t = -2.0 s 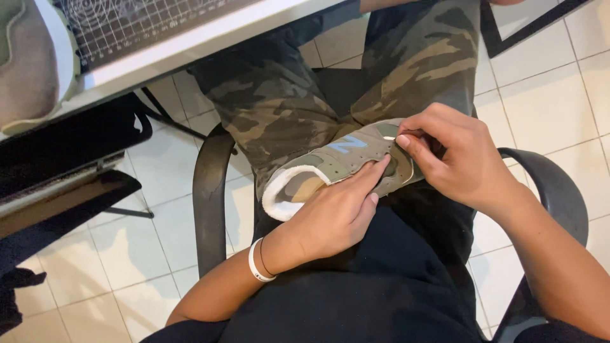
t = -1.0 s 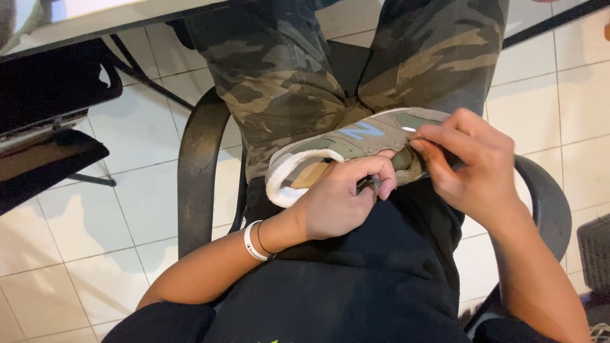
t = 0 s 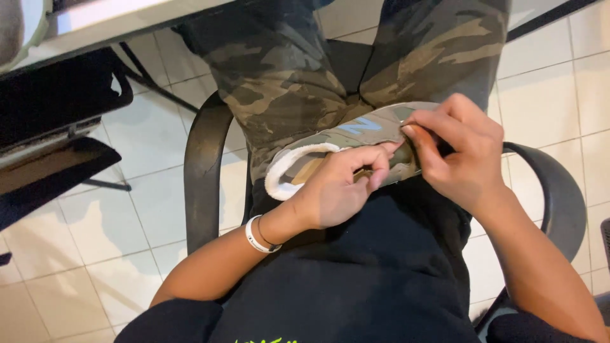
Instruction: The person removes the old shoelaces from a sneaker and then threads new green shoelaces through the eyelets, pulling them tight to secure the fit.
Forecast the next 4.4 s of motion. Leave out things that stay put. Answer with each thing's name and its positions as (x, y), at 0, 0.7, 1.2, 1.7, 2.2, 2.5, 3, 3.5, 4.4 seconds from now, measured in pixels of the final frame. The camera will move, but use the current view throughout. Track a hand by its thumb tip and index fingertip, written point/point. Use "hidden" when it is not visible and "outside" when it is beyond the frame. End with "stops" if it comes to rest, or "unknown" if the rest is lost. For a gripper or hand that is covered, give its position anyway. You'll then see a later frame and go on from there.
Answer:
olive and grey sneaker: (356, 145) (357, 142) (368, 148) (363, 151) (362, 151) (362, 152) (364, 151) (369, 152) (373, 153)
left hand: (371, 181)/(370, 187) (370, 180)/(370, 187) (369, 192)/(374, 196) (364, 197)/(373, 204) (362, 200)/(372, 203) (360, 199)/(373, 202) (365, 197)/(375, 203) (367, 202)/(376, 203) (379, 201)/(380, 204)
right hand: (412, 119)/(410, 122) (418, 121)/(414, 122) (418, 126)/(414, 126) (416, 141)/(408, 144) (409, 143)/(402, 147) (410, 147)/(400, 151) (412, 145)/(404, 149) (413, 145)/(404, 148) (422, 140)/(411, 146)

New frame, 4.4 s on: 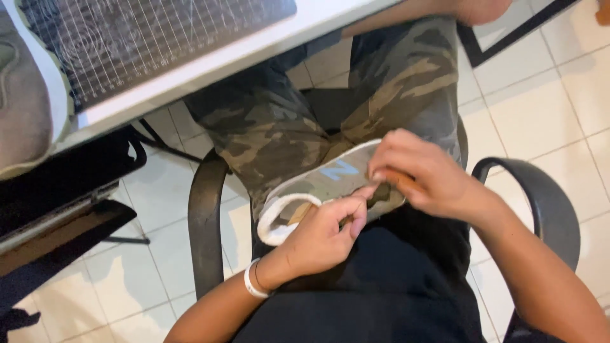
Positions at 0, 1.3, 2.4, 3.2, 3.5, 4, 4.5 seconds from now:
olive and grey sneaker: (339, 186) (338, 184) (333, 180) (335, 180) (338, 181) (338, 181) (368, 259)
left hand: (352, 229)/(350, 231) (349, 228)/(351, 231) (345, 226)/(348, 230) (346, 230)/(348, 229) (345, 226)/(349, 227) (345, 228)/(349, 228) (307, 234)/(269, 243)
right hand: (378, 170)/(372, 176) (376, 173)/(373, 181) (374, 176)/(368, 178) (375, 168)/(369, 175) (377, 168)/(372, 176) (377, 172)/(371, 178) (415, 199)/(409, 208)

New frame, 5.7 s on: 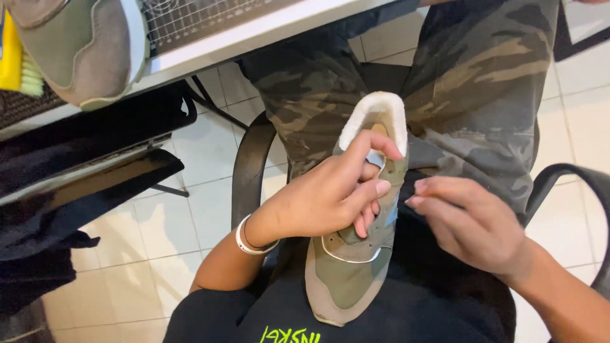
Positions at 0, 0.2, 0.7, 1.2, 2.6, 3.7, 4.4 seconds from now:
olive and grey sneaker: (360, 214) (377, 211) (364, 206) stops
left hand: (383, 181)/(395, 167) (398, 178)/(409, 170) (391, 175)/(406, 168) (391, 176)/(407, 166) (395, 179)/(413, 171) stops
right hand: (430, 212)/(418, 199) (437, 226)/(414, 209) (417, 219)/(402, 205) (415, 217)/(400, 204) (421, 231)/(400, 217) (424, 233)/(403, 215) (417, 237)/(397, 213)

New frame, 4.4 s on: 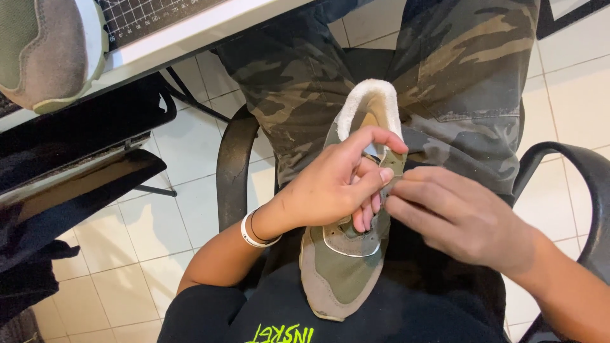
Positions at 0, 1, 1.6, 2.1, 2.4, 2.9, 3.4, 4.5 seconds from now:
olive and grey sneaker: (353, 203) (362, 205) (377, 205) stops
small folded piece of sandpaper: hidden hidden hidden hidden hidden (426, 179) (429, 185) (432, 189)
left hand: (386, 173)/(402, 157) (394, 170)/(406, 155) (406, 171)/(417, 157) (406, 171)/(417, 159) (406, 170)/(416, 158) (410, 165)/(414, 153) (412, 170)/(425, 149) (411, 166)/(426, 149)
right hand: (409, 228)/(388, 204) (420, 206)/(392, 197) (427, 209)/(400, 206) (428, 205)/(403, 208) (442, 193)/(411, 195) (439, 182)/(432, 182) (429, 189)/(432, 188) (425, 190)/(428, 189)

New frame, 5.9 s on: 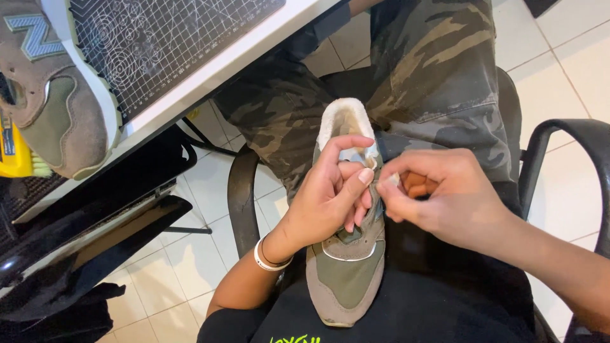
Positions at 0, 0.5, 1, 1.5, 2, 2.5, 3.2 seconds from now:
small folded piece of sandpaper: (393, 180) (392, 189) (389, 180) (388, 193) (394, 185) hidden hidden
right hand: (380, 191)/(382, 198) (378, 196)/(382, 200) (377, 184)/(381, 190) (379, 195)/(381, 200) (386, 185)/(385, 185) (395, 194)/(373, 187) (374, 215)/(371, 203)

